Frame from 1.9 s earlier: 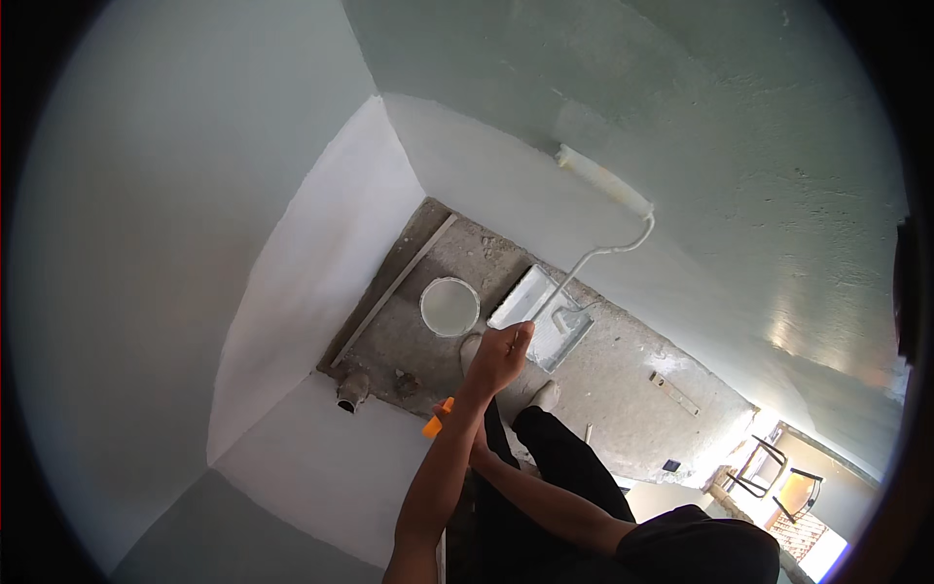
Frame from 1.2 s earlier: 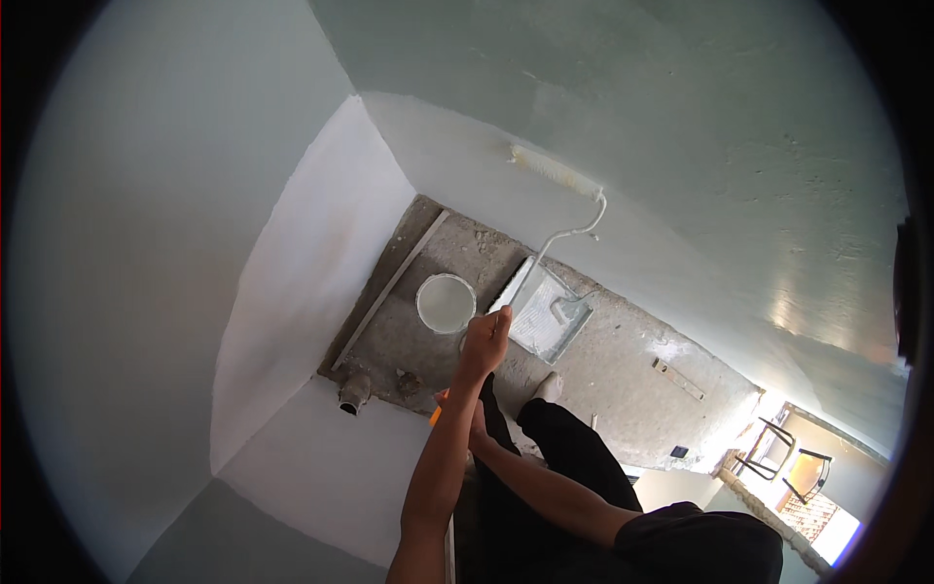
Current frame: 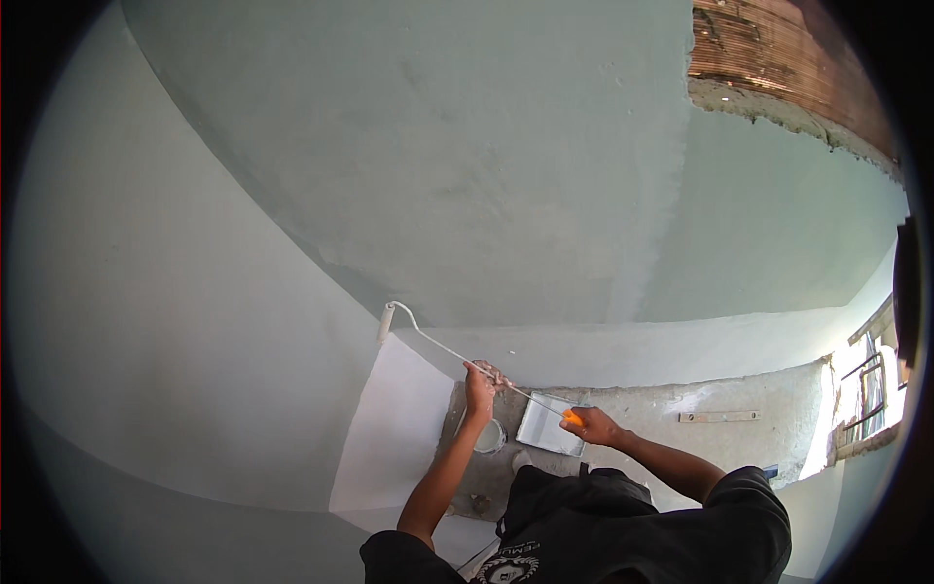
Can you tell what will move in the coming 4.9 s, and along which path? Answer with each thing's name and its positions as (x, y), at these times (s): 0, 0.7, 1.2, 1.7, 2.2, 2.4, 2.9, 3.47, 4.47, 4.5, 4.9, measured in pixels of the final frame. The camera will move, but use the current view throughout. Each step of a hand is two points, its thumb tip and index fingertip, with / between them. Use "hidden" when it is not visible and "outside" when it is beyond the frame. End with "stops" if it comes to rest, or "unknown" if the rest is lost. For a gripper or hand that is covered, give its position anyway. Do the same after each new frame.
long paint roller with orange handle: (452, 353) (508, 231) (518, 218) (538, 260) (530, 280) (531, 295) (515, 261) (494, 223) (503, 272) (499, 272) (446, 222)
left hand: (463, 361)/(487, 368) (516, 257)/(524, 276) (517, 255)/(521, 274) (530, 294)/(536, 317) (523, 306)/(529, 328) (524, 312)/(532, 334) (507, 286)/(518, 310) (489, 246)/(503, 274) (493, 287)/(503, 312) (494, 297)/(502, 321) (435, 250)/(447, 274)
right hand: (562, 424)/(573, 423) (529, 360)/(530, 366) (519, 362)/(513, 373) (531, 392)/(529, 398) (530, 395)/(534, 400) (529, 403)/(534, 405) (522, 384)/(528, 385) (514, 357)/(520, 360) (510, 390)/(511, 398) (511, 397)/(511, 406) (460, 360)/(465, 368)

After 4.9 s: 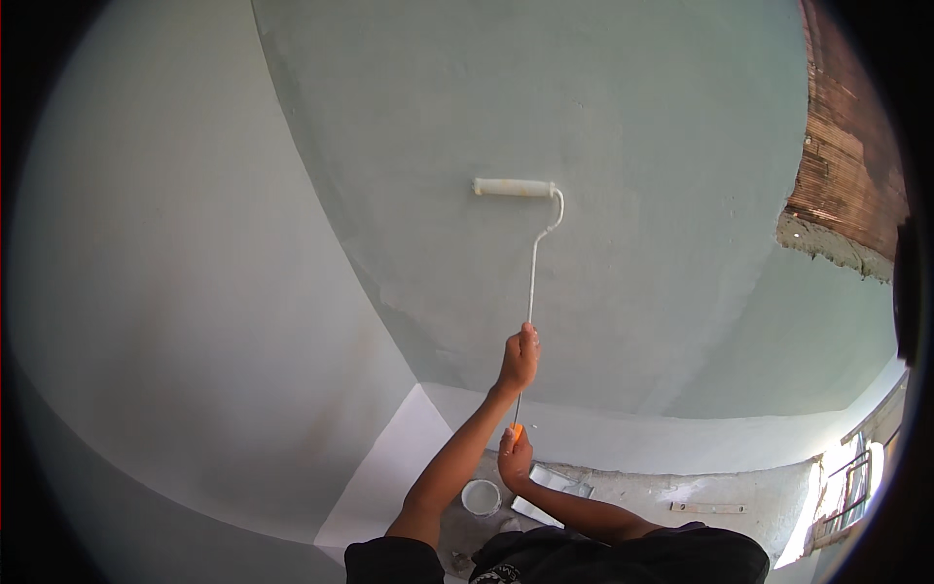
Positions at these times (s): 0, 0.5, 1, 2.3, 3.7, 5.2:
long paint roller with orange handle: (531, 296) (539, 320) (538, 150) (538, 16) (563, 129) (576, 216)
left hand: (525, 324)/(528, 350) (530, 339)/(534, 363) (540, 184)/(548, 212) (538, 47)/(547, 64) (571, 155)/(578, 165) (580, 238)/(587, 253)
right hand: (510, 432)/(509, 440) (513, 433)/(514, 441) (517, 392)/(498, 400) (542, 312)/(524, 330) (589, 369)/(579, 377) (609, 418)/(598, 422)

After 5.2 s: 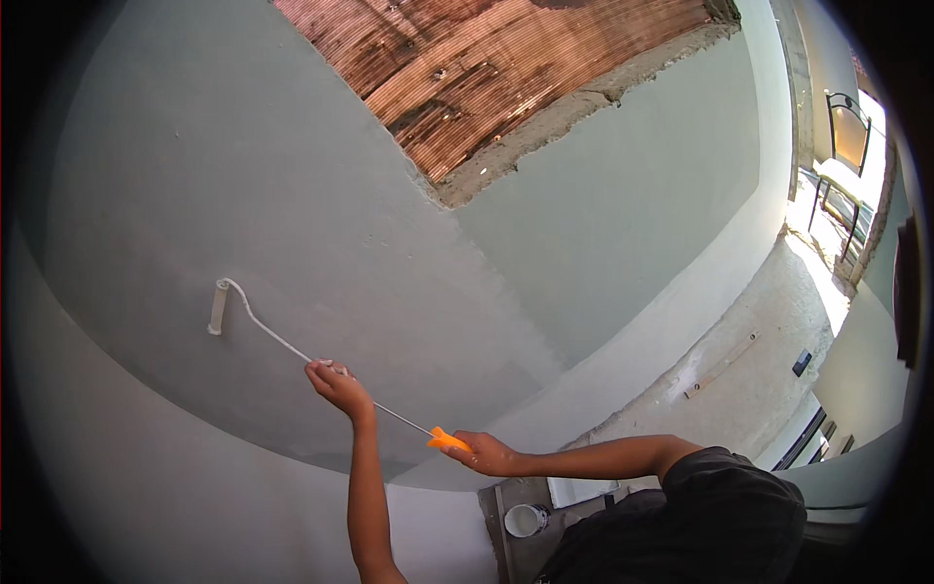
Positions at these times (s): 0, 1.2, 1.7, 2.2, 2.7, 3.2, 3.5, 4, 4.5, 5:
long paint roller with orange handle: (298, 353) (472, 334) (507, 370) (509, 376) (511, 373) (543, 386) (467, 404) (305, 456) (235, 401) (252, 421)
left hand: (314, 362)/(329, 364) (486, 346)/(510, 354) (514, 375)/(528, 390) (518, 382)/(533, 397) (520, 385)/(534, 399) (547, 398)/(562, 408) (472, 422)/(492, 423) (314, 474)/(333, 470) (323, 496)/(320, 484) (328, 521)/(328, 517)
right hand: (444, 449)/(455, 450) (577, 444)/(587, 439) (577, 466)/(584, 472) (577, 471)/(585, 481) (583, 471)/(591, 480) (626, 465)/(634, 467) (601, 474)/(611, 479) (449, 505)/(464, 515) (324, 480)/(330, 493) (281, 477)/(286, 482)

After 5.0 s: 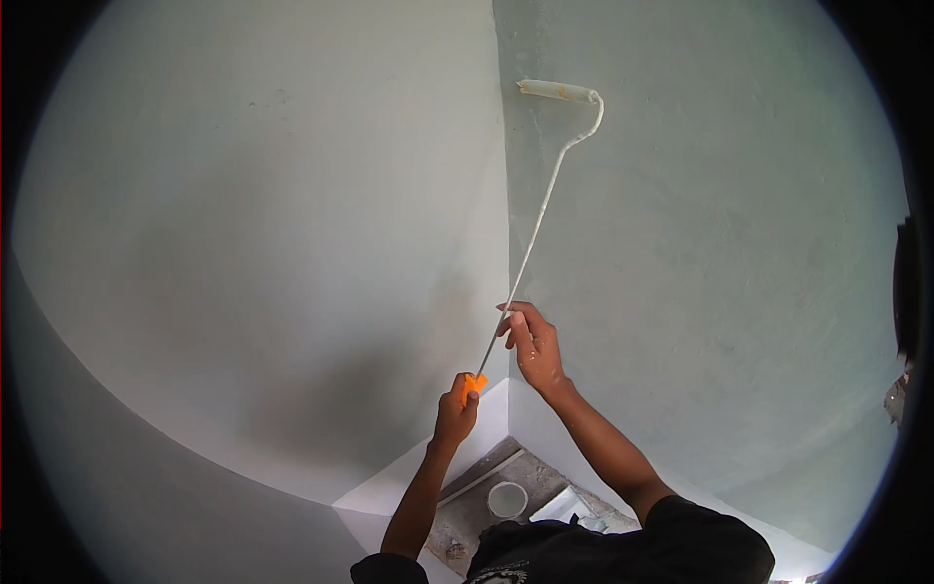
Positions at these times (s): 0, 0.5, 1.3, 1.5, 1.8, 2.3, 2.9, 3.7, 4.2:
long paint roller with orange handle: (540, 219) (527, 147) (598, 273) (612, 265) (599, 272) (595, 276) (589, 274) (570, 267) (562, 189)
left hand: (472, 385)/(471, 377) (483, 331)/(485, 355) (591, 390)/(580, 399) (572, 401)/(565, 399) (533, 402)/(525, 406) (543, 395)/(540, 399) (550, 382)/(548, 388) (543, 372)/(544, 373) (536, 299)/(537, 321)
right hand: (518, 313)/(506, 319) (506, 241)/(506, 269) (579, 312)/(585, 331) (581, 327)/(579, 343) (562, 335)/(557, 351) (564, 345)/(561, 358) (567, 337)/(566, 350) (553, 324)/(553, 337) (552, 236)/(551, 254)

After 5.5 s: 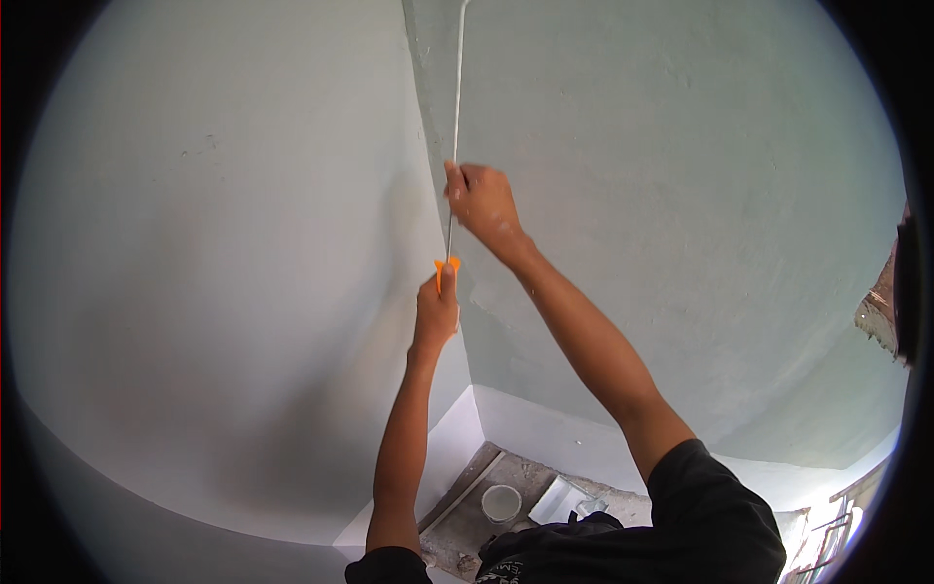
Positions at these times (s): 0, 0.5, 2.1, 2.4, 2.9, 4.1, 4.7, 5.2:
long paint roller with orange handle: (458, 95) (449, 71) (491, 288) (481, 237) (484, 268) (497, 331) (499, 387) (508, 385)
left hand: (448, 266)/(456, 293) (443, 249)/(452, 281) (468, 412)/(473, 413) (455, 382)/(458, 395) (462, 404)/(462, 413) (478, 442)/(475, 445) (471, 477)/(466, 475) (483, 470)/(479, 467)
right hand: (451, 167)/(457, 196) (445, 147)/(455, 177) (473, 356)/(477, 369) (465, 318)/(466, 334) (467, 348)/(470, 363) (482, 391)/(483, 402) (477, 432)/(479, 442) (488, 425)/(489, 435)

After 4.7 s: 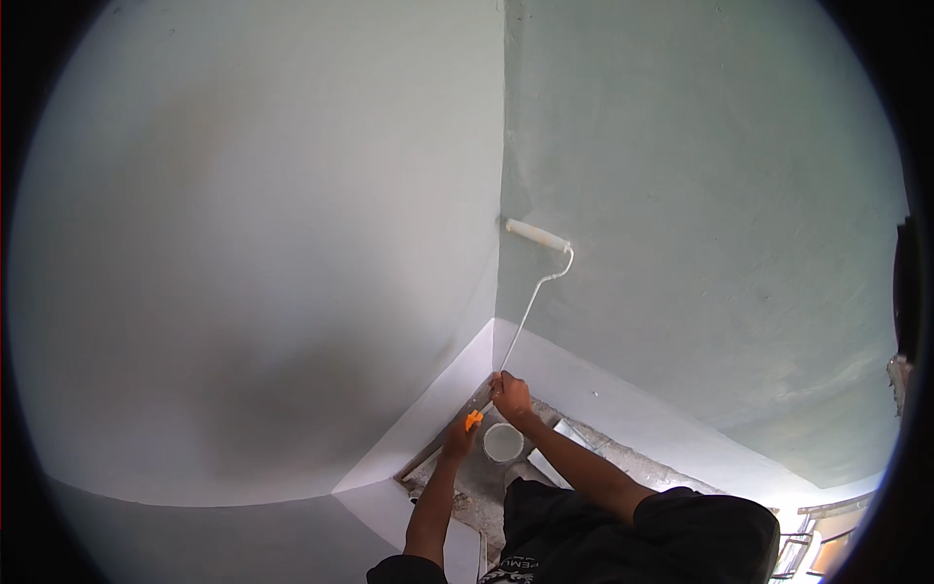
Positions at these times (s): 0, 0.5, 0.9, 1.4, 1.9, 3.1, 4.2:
long paint roller with orange handle: (522, 321) (532, 320) (573, 232) (554, 302) (620, 92) (561, 322) (601, 433)
left hand: (481, 419)/(474, 415) (494, 412)/(489, 407) (519, 368)/(509, 365) (519, 398)/(514, 393) (566, 296)/(560, 305) (518, 424)/(515, 421) (616, 523)/(614, 514)
right hand: (496, 372)/(495, 382) (507, 364)/(507, 376) (538, 306)/(534, 322) (532, 350)/(531, 362) (594, 201)/(588, 231) (529, 380)/(526, 393) (599, 517)/(603, 510)

